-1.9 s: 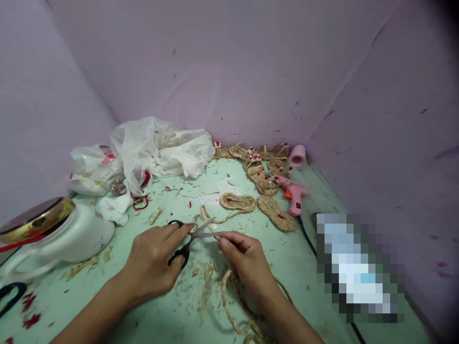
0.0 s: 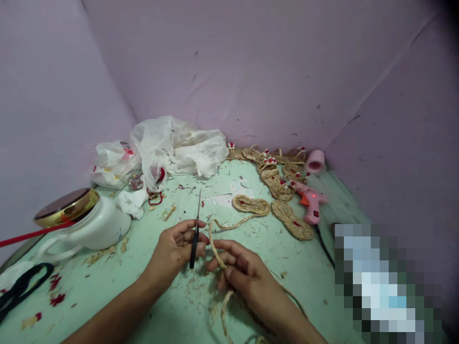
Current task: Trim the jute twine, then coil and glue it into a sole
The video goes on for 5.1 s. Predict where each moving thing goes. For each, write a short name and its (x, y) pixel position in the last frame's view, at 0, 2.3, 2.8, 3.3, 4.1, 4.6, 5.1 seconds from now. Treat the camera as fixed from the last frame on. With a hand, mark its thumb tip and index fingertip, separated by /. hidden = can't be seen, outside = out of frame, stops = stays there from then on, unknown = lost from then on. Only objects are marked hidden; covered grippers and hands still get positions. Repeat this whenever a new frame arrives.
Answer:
black-handled scissors: (196, 232) hidden hidden (215, 243) stops
braided jute twine: (221, 266) (221, 250) (232, 238) (237, 241) (244, 247) (243, 244) (243, 241)
right hand: (218, 271)/(210, 248) (217, 269)/(223, 253) (233, 248)/(235, 244) (237, 245)/(234, 239) (238, 248)/(237, 242) unknown

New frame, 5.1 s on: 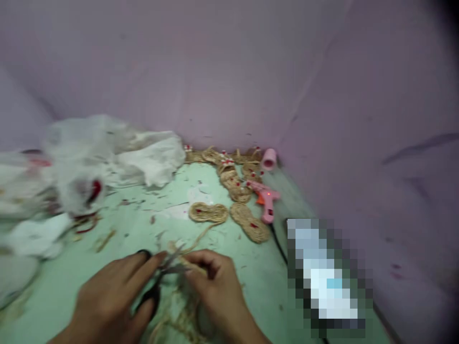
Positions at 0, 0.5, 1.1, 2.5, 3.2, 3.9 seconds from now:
black-handled scissors: (159, 272) (152, 276) (145, 267) (132, 275) (155, 279) (155, 292)
braided jute twine: (188, 266) (165, 341) (171, 339) (140, 335) (149, 335) (159, 326)
left hand: (143, 294)/(160, 266) (137, 300)/(156, 257) (132, 292)/(148, 253) (141, 292)/(152, 260) (161, 304)/(162, 259) (163, 311)/(168, 265)
right hand: (180, 273)/(178, 264) (174, 281)/(170, 266) (182, 270)/(181, 261) (132, 339)/(139, 329) (153, 301)/(171, 258) (182, 268)/(198, 245)

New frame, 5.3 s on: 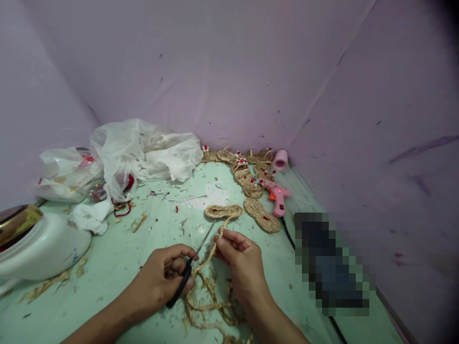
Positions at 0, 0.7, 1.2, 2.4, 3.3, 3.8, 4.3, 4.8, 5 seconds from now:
black-handled scissors: (189, 265) (194, 239) (195, 237) (182, 221) (169, 215) (165, 218) (166, 214) (196, 247) (191, 242)
braided jute twine: (202, 279) (203, 277) (206, 276) (209, 284) (205, 291) (205, 291) (205, 291) (208, 304) (202, 299)
coiled jute sole: (223, 211) (223, 211) (223, 211) (223, 211) (227, 218) (227, 230) (228, 244) (213, 259) (215, 256)
left hand: (195, 278)/(196, 267) (183, 251)/(197, 231) (183, 246)/(198, 228) (174, 235)/(181, 218) (159, 224)/(166, 214) (151, 229)/(164, 215) (166, 228)/(173, 212) (205, 267)/(205, 242) (196, 267)/(199, 236)
right hand: (215, 237)/(219, 233) (220, 235)/(219, 226) (221, 234)/(222, 225) (239, 230)/(232, 223) (233, 231)/(233, 220) (241, 221)/(241, 225) (243, 222)/(242, 233) (232, 229)/(231, 243) (232, 231)/(231, 238)

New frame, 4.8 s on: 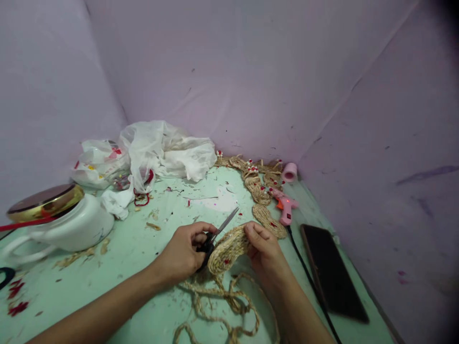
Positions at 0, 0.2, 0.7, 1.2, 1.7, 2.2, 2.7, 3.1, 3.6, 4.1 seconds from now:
black-handled scissors: (211, 240) (207, 235) (206, 236) (205, 252) (206, 258) (205, 259) (202, 250) (204, 257) (179, 216) (159, 204)
braided jute twine: (217, 292) (213, 287) (211, 286) (226, 288) (229, 287) (227, 284) (226, 286) (227, 285) (223, 283) (219, 288)
coiled jute sole: (229, 249) (230, 248) (233, 262) (247, 252) (239, 250) (236, 252) (237, 250) (238, 249) (241, 245) (241, 244)
left hand: (218, 258)/(218, 237) (212, 256)/(213, 231) (209, 256)/(215, 224) (192, 271)/(200, 257) (197, 280)/(205, 251) (195, 277)/(209, 257) (193, 267)/(201, 259) (192, 276)/(205, 266) (175, 228)/(179, 216) (158, 211)/(156, 207)
right hand: (246, 227)/(244, 239) (246, 228)/(243, 235) (229, 248)/(226, 250) (243, 232)/(243, 233) (238, 232)/(238, 233) (236, 231)/(235, 232) (238, 228)/(237, 230) (240, 228)/(239, 230) (246, 225)/(245, 225) (246, 224)/(246, 225)

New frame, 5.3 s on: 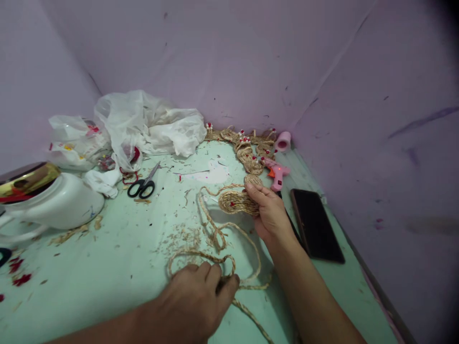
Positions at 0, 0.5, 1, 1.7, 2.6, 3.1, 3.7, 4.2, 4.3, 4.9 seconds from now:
black-handled scissors: (146, 183) (146, 183) (146, 183) (146, 183) (151, 183) (149, 191) (166, 203) (190, 230) (190, 230) (186, 224)
braided jute twine: (217, 260) (207, 249) (203, 244) (201, 242) (203, 254) (205, 246) (213, 238) (218, 248) (218, 248) (216, 245)
coiled jute sole: (237, 201) (226, 196) stops
left hand: (209, 310)/(234, 278) (183, 284)/(206, 267) (200, 286)/(207, 270) (192, 241)/(201, 246) (141, 191)/(143, 186) (135, 204)/(145, 194) (163, 215)/(172, 192) (179, 245)/(195, 220) (177, 244)/(195, 221) (170, 237)/(191, 223)
right hand: (246, 185)/(248, 186) (241, 192)/(245, 178) (197, 251)/(204, 249) (203, 249)/(199, 257) (203, 238)/(203, 239) (200, 231)/(203, 231) (206, 223)/(209, 222) (210, 221)/(211, 220) (211, 221)/(211, 222) (211, 222)/(208, 222)

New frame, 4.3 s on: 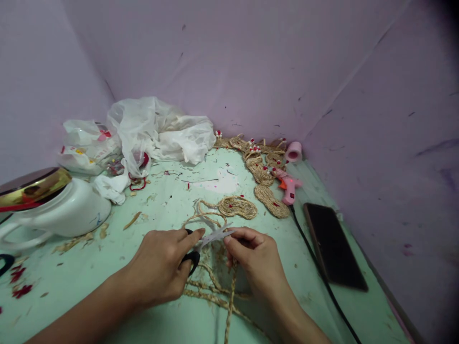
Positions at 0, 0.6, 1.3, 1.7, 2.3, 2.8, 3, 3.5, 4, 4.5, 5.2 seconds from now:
black-handled scissors: (200, 245) (196, 238) (165, 203) (163, 203) (164, 195) (199, 241) (197, 241) (194, 244) (194, 240) (154, 198) (147, 201)
braided jute twine: (231, 268) (229, 264) (217, 227) (209, 235) (212, 234) (212, 272) (210, 273) (208, 276) (208, 277) (197, 272) (196, 256)
left hand: (185, 259)/(205, 233) (179, 251)/(201, 237) (180, 216)/(173, 201) (178, 214)/(170, 199) (172, 211)/(161, 193) (186, 255)/(203, 229) (184, 256)/(203, 230) (177, 255)/(199, 232) (176, 245)/(200, 227) (147, 203)/(149, 197) (181, 234)/(183, 238)
right hand: (224, 237)/(223, 237) (224, 238)/(221, 238) (221, 237)/(220, 232) (216, 238)/(213, 246) (219, 235)/(215, 244) (221, 232)/(214, 240) (221, 233)/(213, 236) (224, 237)/(215, 235) (225, 233)/(220, 238) (225, 233)/(221, 235) (225, 237)/(227, 219)

